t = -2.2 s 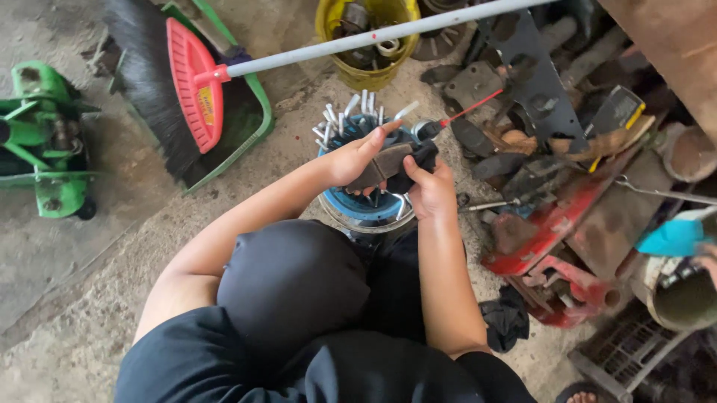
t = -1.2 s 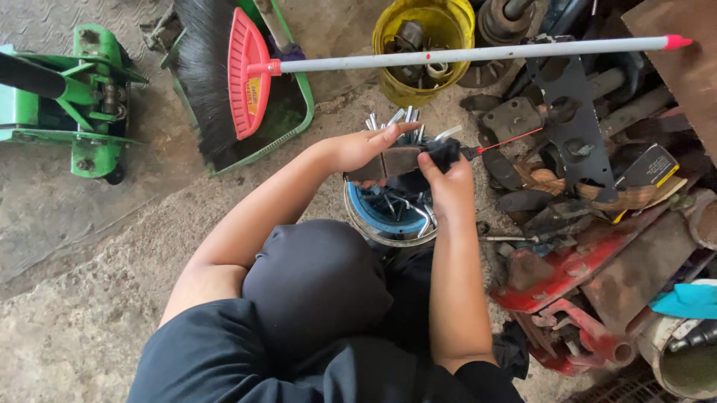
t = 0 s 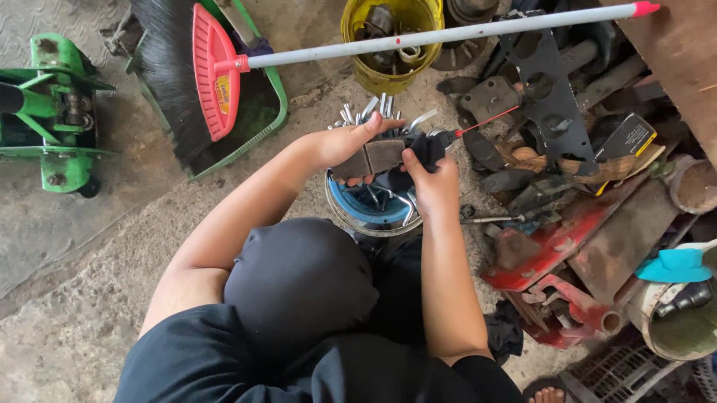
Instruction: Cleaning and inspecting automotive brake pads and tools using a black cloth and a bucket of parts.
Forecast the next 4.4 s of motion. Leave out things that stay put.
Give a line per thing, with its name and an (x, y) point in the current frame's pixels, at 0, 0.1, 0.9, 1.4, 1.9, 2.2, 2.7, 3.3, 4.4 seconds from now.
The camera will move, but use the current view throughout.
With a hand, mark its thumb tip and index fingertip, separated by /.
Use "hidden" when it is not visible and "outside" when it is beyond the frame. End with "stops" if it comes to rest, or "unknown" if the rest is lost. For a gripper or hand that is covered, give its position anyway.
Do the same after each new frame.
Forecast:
grey brake pad: (367, 159) (367, 159) (371, 159) (369, 161) (368, 161) (370, 162) (368, 162) (367, 163) (371, 144)
black cloth: (419, 156) (417, 157) (425, 154) (422, 156) (422, 156) (425, 160) (423, 156) (420, 158) (433, 147)
left hand: (380, 112)/(404, 123) (380, 113)/(405, 125) (383, 112)/(409, 123) (381, 115)/(406, 125) (379, 115)/(405, 127) (380, 116)/(406, 128) (378, 115)/(404, 127) (379, 117)/(405, 128) (359, 93)/(401, 109)
right hand: (405, 152)/(409, 150) (407, 152)/(409, 150) (410, 153)/(415, 152) (408, 153)/(412, 152) (406, 155)/(412, 152) (406, 155)/(411, 152) (405, 155)/(410, 151) (403, 155)/(409, 152) (426, 153)/(436, 150)

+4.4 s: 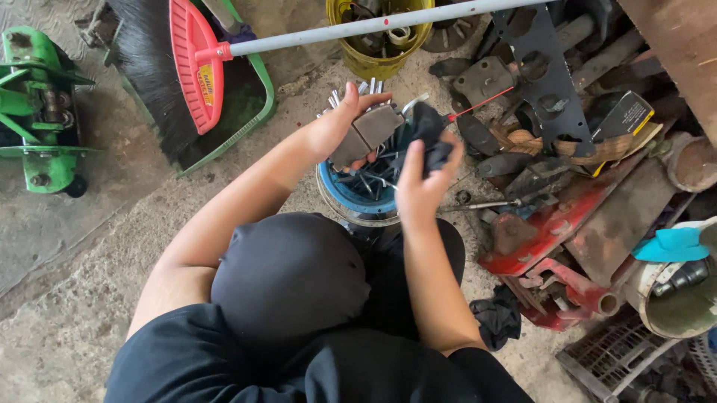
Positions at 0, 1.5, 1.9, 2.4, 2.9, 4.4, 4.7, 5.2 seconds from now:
grey brake pad: (363, 135) (358, 145) (366, 138) (366, 140) (368, 147) (371, 149) (371, 143) (387, 118)
black cloth: (427, 137) (381, 135) (395, 135) (399, 138) (397, 147) (387, 165) (386, 148) (393, 127)
left hand: (348, 83)/(393, 98) (353, 91)/(390, 100) (349, 87)/(390, 99) (352, 91)/(390, 102) (357, 97)/(392, 110) (397, 144)/(397, 121) (387, 150)/(397, 118) (393, 138)/(411, 95)
right hand: (420, 142)/(430, 139) (376, 177)/(377, 147) (393, 174)/(394, 144) (397, 180)/(398, 151) (392, 186)/(394, 158) (379, 176)/(408, 152) (395, 172)/(418, 147) (401, 141)/(425, 116)

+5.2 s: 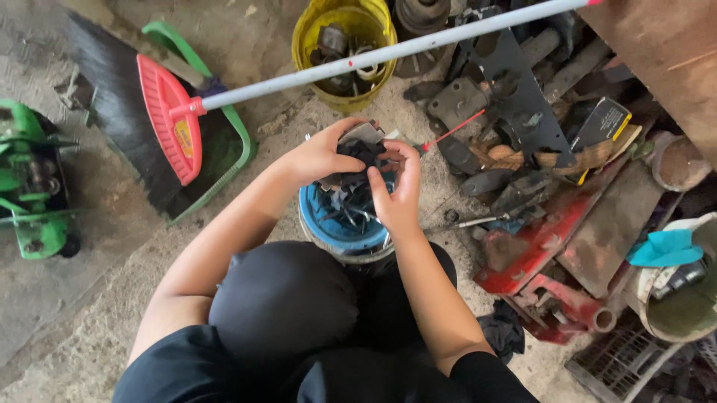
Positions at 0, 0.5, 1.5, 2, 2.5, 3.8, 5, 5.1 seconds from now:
grey brake pad: (353, 149) (365, 116) (382, 115) (410, 160) (485, 141) outside outside (336, 388)
black cloth: (361, 157) (369, 139) (380, 145) (392, 190) (488, 193) outside outside (367, 399)
left hand: (360, 169)/(375, 124) (375, 139)/(382, 93) (382, 143)/(398, 87) (398, 193)/(442, 144) (488, 180)/(508, 128) outside outside/(390, 343) outside/(362, 300)
right hand: (370, 170)/(389, 144) (349, 148)/(378, 117) (416, 190)/(431, 169) (470, 323)/(475, 320) (487, 370)/(529, 383) outside outside/(479, 352) outside/(441, 319)

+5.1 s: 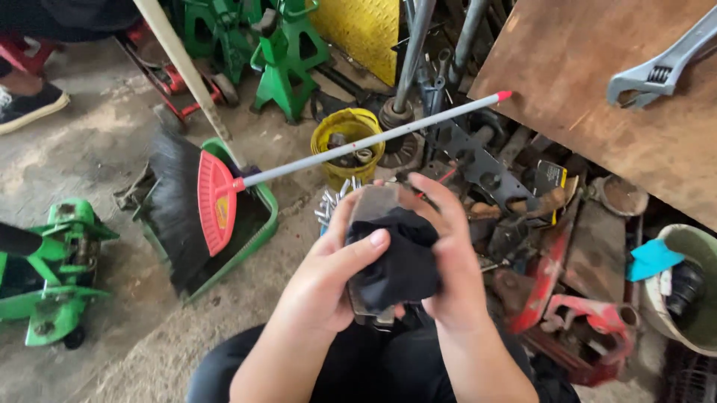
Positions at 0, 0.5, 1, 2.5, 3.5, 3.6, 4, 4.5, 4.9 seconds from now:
grey brake pad: (373, 252) (355, 206) (330, 201) (320, 205) (311, 203) (305, 199) (310, 196) (313, 200) (303, 198)
black cloth: (397, 257) (369, 229) (361, 171) (343, 206) (334, 214) (326, 227) (329, 216) (329, 218) (333, 230)
left hand: (379, 236)/(383, 190) (336, 183)/(355, 168) (283, 162)/(340, 165) (281, 194)/(329, 161) (262, 186)/(312, 159) (252, 185)/(299, 162) (258, 191)/(302, 157) (252, 196)/(296, 164) (243, 196)/(287, 164)
right hand: (463, 241)/(431, 185) (382, 247)/(376, 213) (355, 187)/(354, 155) (340, 200)/(345, 183) (329, 218)/(336, 193) (321, 235)/(321, 211) (328, 219)/(324, 197) (321, 227)/(317, 208) (323, 239)/(318, 219)

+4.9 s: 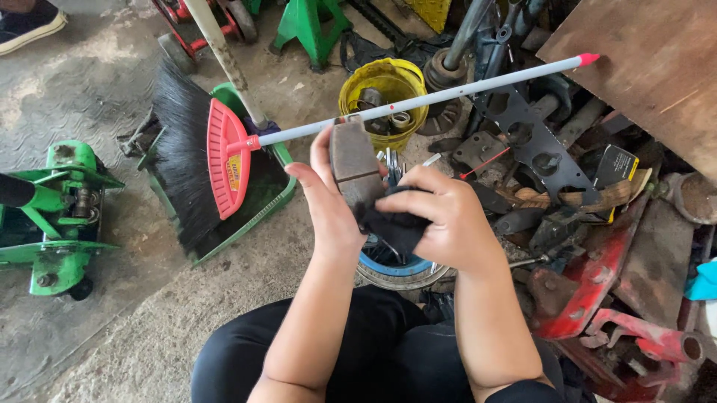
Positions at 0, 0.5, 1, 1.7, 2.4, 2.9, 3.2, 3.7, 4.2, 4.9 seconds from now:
grey brake pad: (357, 175) (348, 176) (354, 178) (367, 178) (355, 170) (358, 174) (367, 178) (367, 178) (371, 178) (397, 188)
black cloth: (397, 224) (398, 227) (397, 229) (392, 204) (387, 215) (392, 221) (391, 197) (391, 199) (392, 201) (441, 164)
left hand: (286, 170)/(339, 127) (279, 174)/(328, 127) (287, 171)/(336, 137) (303, 167)/(349, 140) (289, 166)/(334, 127) (293, 165)/(340, 129) (301, 164)/(348, 132) (302, 163)/(348, 133) (311, 165)/(355, 131) (362, 159)/(392, 137)
right hand: (382, 231)/(380, 209) (388, 233)/(379, 209) (396, 238)/(386, 211) (388, 211)/(384, 188) (388, 221)/(373, 194) (396, 227)/(375, 204) (397, 205)/(382, 178) (397, 206)/(385, 179) (402, 208)/(383, 179) (429, 155)/(440, 133)

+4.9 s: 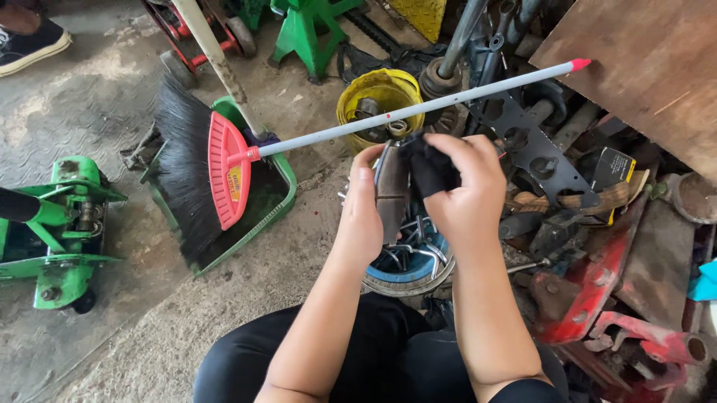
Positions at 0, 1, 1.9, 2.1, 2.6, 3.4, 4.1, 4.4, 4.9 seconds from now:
grey brake pad: (390, 195) (390, 186) (402, 203) (382, 199) (397, 186) (359, 185) (382, 187) stops
black cloth: (430, 170) (420, 178) (455, 155) (446, 158) (439, 170) (392, 180) (450, 191) (420, 178) (395, 207)
left hand: (355, 167)/(383, 146) (400, 192)/(372, 136) (397, 191)/(390, 145) (362, 171)/(393, 144) (364, 161)/(381, 135) (292, 178)/(353, 146) (304, 156)/(381, 120) (307, 156)/(379, 118) (309, 160)/(372, 118)
right hand: (419, 161)/(428, 140) (412, 179)/(419, 155) (465, 140)/(466, 128) (469, 140)/(454, 129) (416, 170)/(418, 162) (388, 237)/(363, 208) (449, 182)/(460, 157) (420, 188)/(421, 159) (388, 222)/(383, 189)

